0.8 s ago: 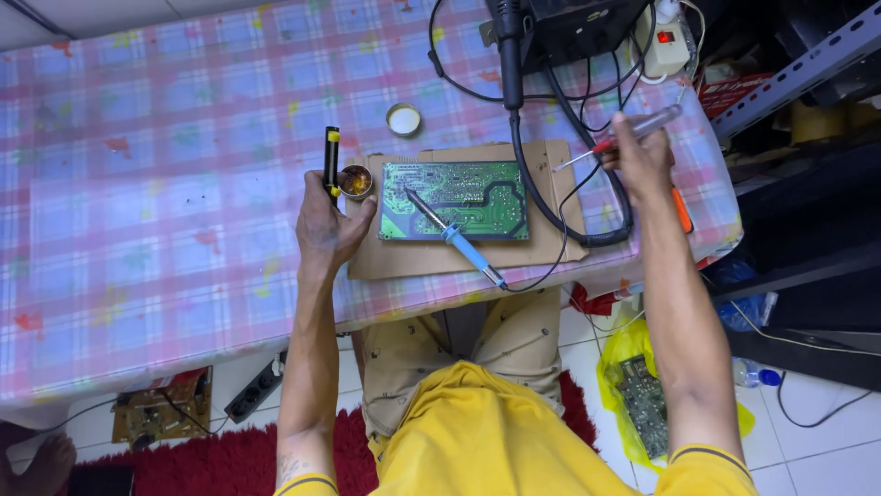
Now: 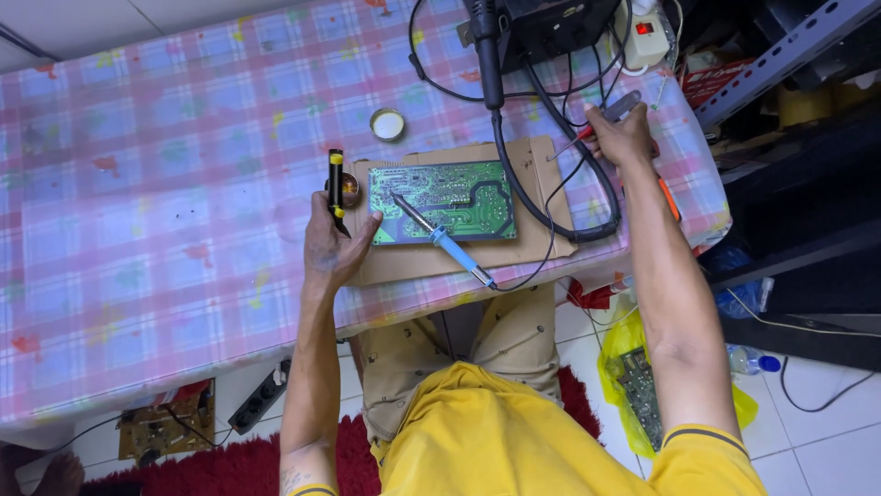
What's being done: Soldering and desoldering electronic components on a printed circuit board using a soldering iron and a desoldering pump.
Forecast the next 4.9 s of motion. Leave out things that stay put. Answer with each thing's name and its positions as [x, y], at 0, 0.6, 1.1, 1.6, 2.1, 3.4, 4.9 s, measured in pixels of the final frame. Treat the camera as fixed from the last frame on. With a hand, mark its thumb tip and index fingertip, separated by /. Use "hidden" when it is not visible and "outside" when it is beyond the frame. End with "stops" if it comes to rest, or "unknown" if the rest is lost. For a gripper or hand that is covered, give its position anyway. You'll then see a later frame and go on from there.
black and yellow desoldering pump: [336, 189] [330, 198] [326, 204] [332, 232] [318, 273] [411, 232] [414, 231]
red and gray pointed tool: [599, 123] [579, 129] [580, 133] [573, 134] stops
blue-handled soldering iron: [442, 238] [442, 238] [442, 238] [438, 239] [518, 236] [534, 242] [536, 235]
left hand: [378, 213]/[349, 200] [373, 223]/[344, 210] [358, 217]/[347, 213] [336, 237]/[355, 222] [290, 320]/[348, 271] [381, 245]/[428, 246] [391, 235]/[429, 249]
right hand: [590, 108]/[623, 111] [575, 107]/[616, 100] [583, 123]/[599, 111] [438, 254]/[446, 230] [523, 256]/[534, 233] [540, 258]/[546, 255] [553, 243]/[553, 238]

